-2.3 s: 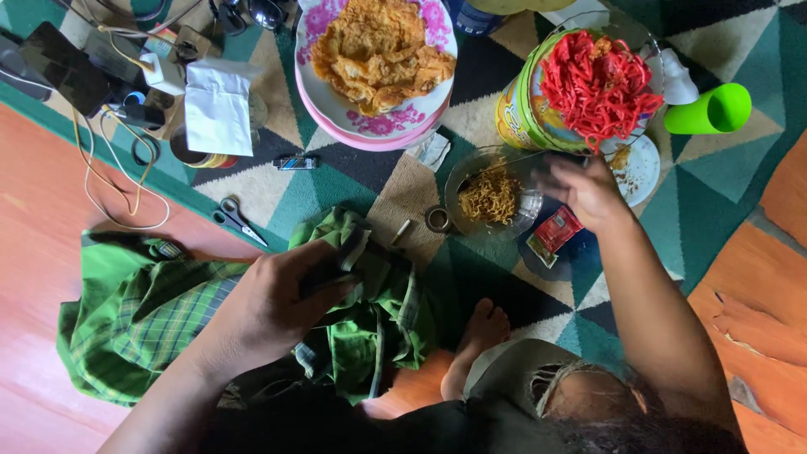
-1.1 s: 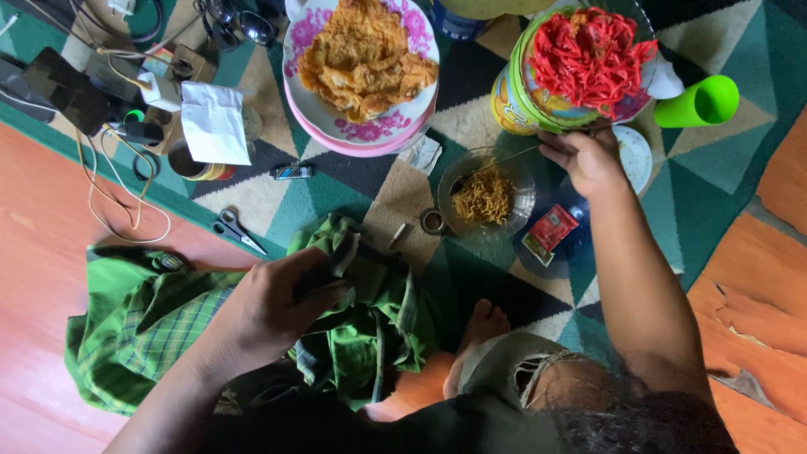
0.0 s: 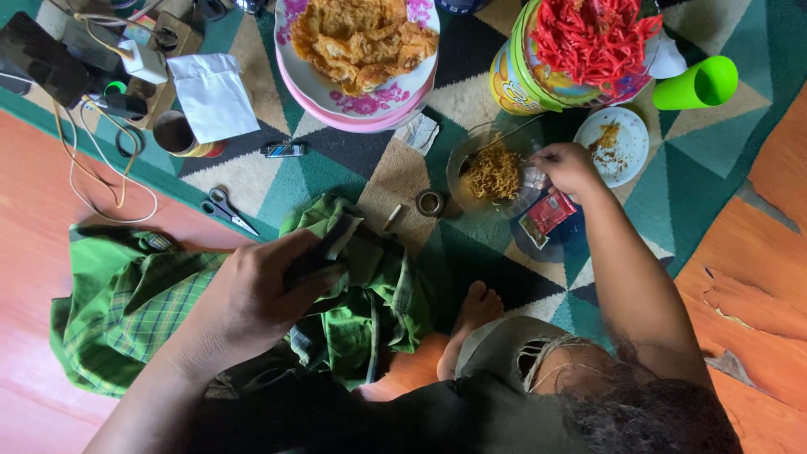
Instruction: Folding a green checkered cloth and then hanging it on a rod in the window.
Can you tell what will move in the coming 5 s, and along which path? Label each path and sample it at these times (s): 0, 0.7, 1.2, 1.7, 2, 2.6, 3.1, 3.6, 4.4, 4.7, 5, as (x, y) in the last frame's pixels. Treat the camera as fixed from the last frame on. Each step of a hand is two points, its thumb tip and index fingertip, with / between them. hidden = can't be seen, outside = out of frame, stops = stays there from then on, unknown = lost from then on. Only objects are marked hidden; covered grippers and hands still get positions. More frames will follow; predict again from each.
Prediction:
green checkered cloth: (246, 309) (240, 319) (244, 315) (240, 314) (228, 315) (119, 336) outside hidden hidden hidden hidden
pink container topped with a floral plate of fried food: (357, 48) (357, 48) (380, 72) (412, 72) (428, 68) (467, 61) (538, 137) (538, 137) hidden hidden hidden
glass bowl of noodles: (494, 172) (512, 179) (529, 177) (529, 177) (529, 177) (529, 177) (529, 177) (529, 177) hidden hidden hidden
left hand: (330, 283)/(317, 266) (347, 287)/(329, 274) (348, 297)/(328, 286) (348, 293)/(329, 281) (336, 292)/(314, 282) (219, 293)/(224, 277) outside unknown
right hand: (535, 161)/(532, 161) (499, 161)/(515, 166) (444, 120)/(448, 110) (472, 108)/(485, 96) (486, 102)/(488, 88) (538, 112)/(530, 123) outside unknown

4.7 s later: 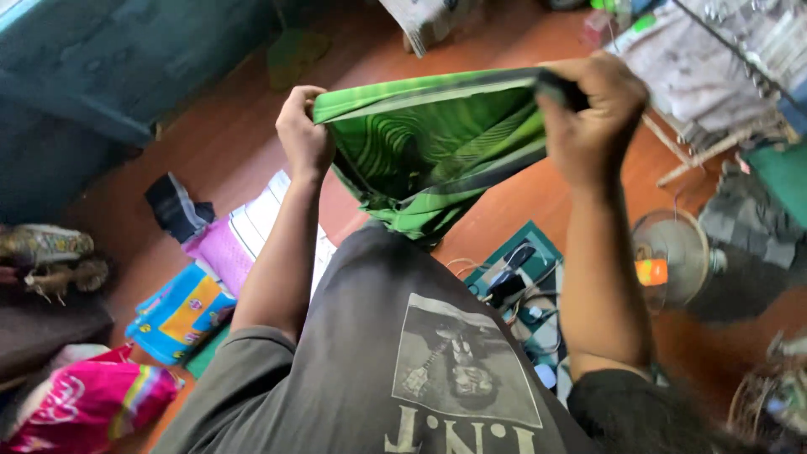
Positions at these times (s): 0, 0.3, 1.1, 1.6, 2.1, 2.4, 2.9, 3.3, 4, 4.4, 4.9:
green checkered cloth: (429, 145) (472, 66) (438, 82) (432, 85) (448, 79) (459, 86) (471, 55) (464, 80) (461, 74) (464, 96) (462, 100)
left hand: (322, 103)/(321, 97) (277, 33)/(271, 22) (420, 35)/(421, 44) (430, 74)/(431, 77) (398, 84)/(403, 82) (355, 116)/(355, 109) (341, 59)/(339, 53) (396, 82)/(405, 95) (468, 82)/(462, 84) (417, 105)/(420, 96) (365, 120)/(369, 108)
right hand: (546, 81)/(550, 74) outside (503, 92)/(505, 79) (446, 79)/(440, 73) (493, 30)/(481, 14) (554, 10)/outside outside (548, 29)/(545, 24) (497, 51)/(496, 54) (501, 61)/(501, 70) (536, 52)/(542, 46)

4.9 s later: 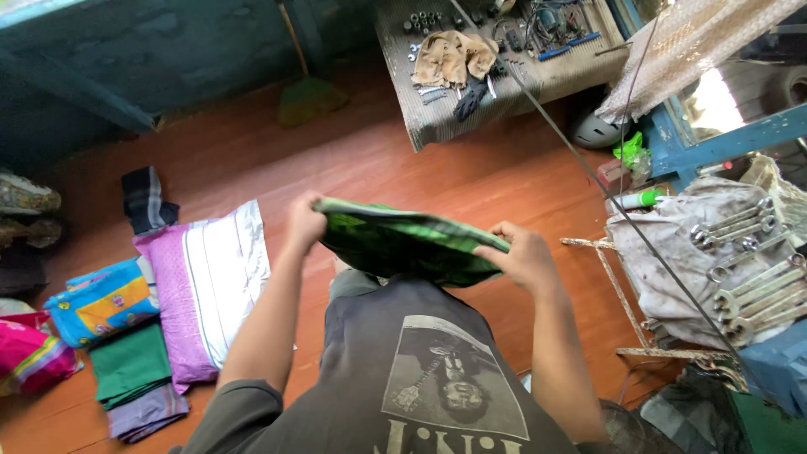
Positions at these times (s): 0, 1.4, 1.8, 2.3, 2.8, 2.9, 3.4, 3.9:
green checkered cloth: (406, 245) (348, 255) (274, 261) (237, 237) (147, 232) (139, 232) (224, 227) (182, 216)
left hand: (314, 214)/(323, 203) (317, 247)/(328, 233) (222, 244)/(214, 234) (144, 259)/(142, 247) outside outside outside outside
right hand: (482, 244)/(490, 240) (359, 258)/(351, 254) (294, 255)/(296, 255) (308, 168)/(312, 183) (287, 240)/(307, 227) (281, 260)/(298, 238) (438, 222)/(439, 217) (443, 219)/(433, 191)

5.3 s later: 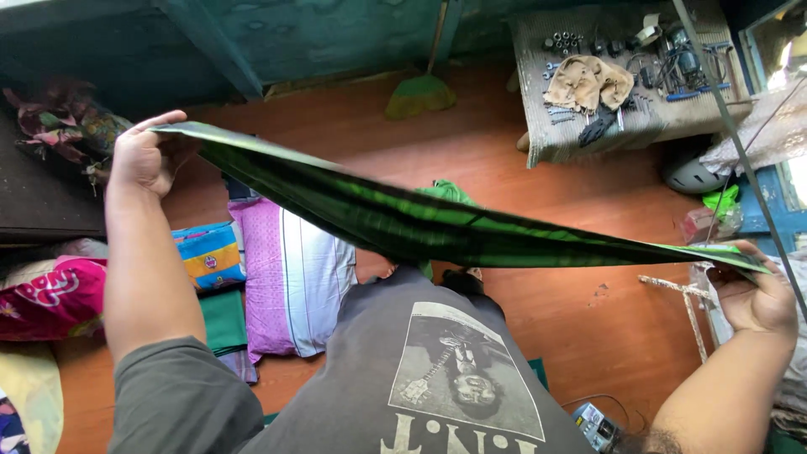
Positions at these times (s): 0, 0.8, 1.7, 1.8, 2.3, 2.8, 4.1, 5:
green checkered cloth: (435, 224) (439, 218) (436, 244) (445, 253) (485, 238) (546, 226) (628, 188) (671, 194)
left hand: (178, 133)/(190, 116) (161, 139)/(168, 127) (79, 127)/(102, 129) (76, 136)/(93, 123) (541, 185)/(545, 206) (644, 181)/(645, 182) (616, 84)/(613, 97) (585, 235)/(569, 179)
right hand: (746, 261)/(736, 252) (760, 246)/(762, 242) unknown

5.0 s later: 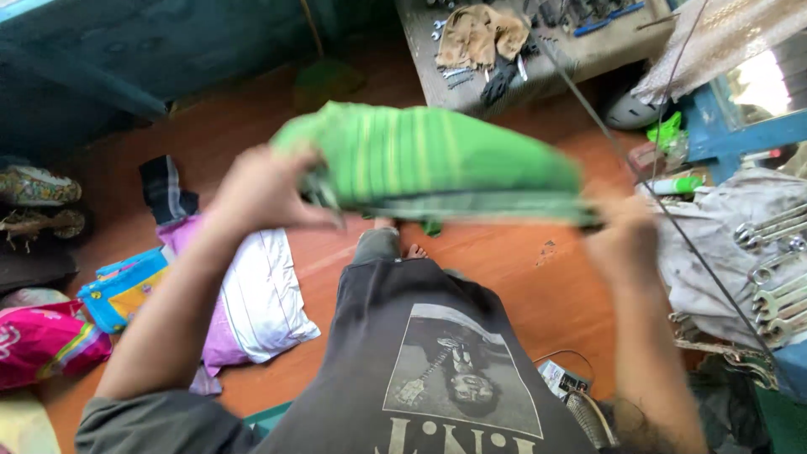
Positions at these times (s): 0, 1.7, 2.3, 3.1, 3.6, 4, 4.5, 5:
green checkered cloth: (435, 164) (307, 83) (281, 209) (244, 214) (238, 177) (279, 179) (250, 181) (216, 171)
left hand: (338, 229)/(317, 169) (147, 24)/(140, 2) (195, 206)/(203, 203) (139, 175)/(144, 167) (134, 143)/(150, 135) (159, 199)/(174, 190) (70, 181)/(108, 162) (23, 171)/(66, 159)
right hand: (584, 212)/(596, 223) (594, 65)/(592, 60) (414, 270)/(420, 262) (395, 241)/(384, 223) (357, 211)/(365, 197) (393, 238)/(422, 250) (397, 219)/(407, 195) (396, 217)/(385, 189)

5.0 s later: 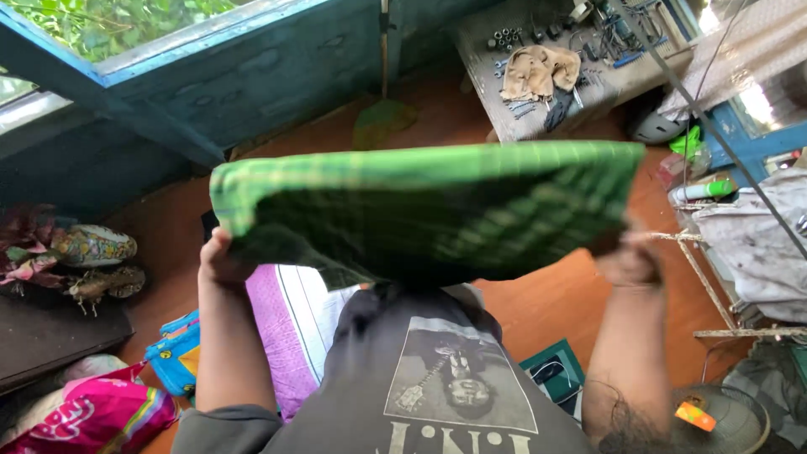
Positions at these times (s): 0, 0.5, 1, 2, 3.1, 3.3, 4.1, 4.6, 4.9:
green checkered cloth: (429, 212) (407, 250) (449, 238) (454, 240) (458, 272) (456, 246) (438, 242) (445, 275) (465, 245)
left hand: (242, 232)/(265, 217) (246, 253)/(286, 224) (322, 195)/(339, 199) (355, 168)/(361, 188) (345, 216)/(357, 232) (349, 235)/(360, 224) (342, 236)/(348, 243) (339, 223)/(353, 227) (370, 179)/(371, 182)
right hand: (617, 233)/(579, 211) (579, 243)/(561, 232) (607, 244)/(598, 239) (578, 232)/(564, 235) (601, 296)/(589, 293) (564, 294)/(560, 282) (533, 294)/(527, 296) (564, 302)/(558, 295) (592, 258)/(592, 264)

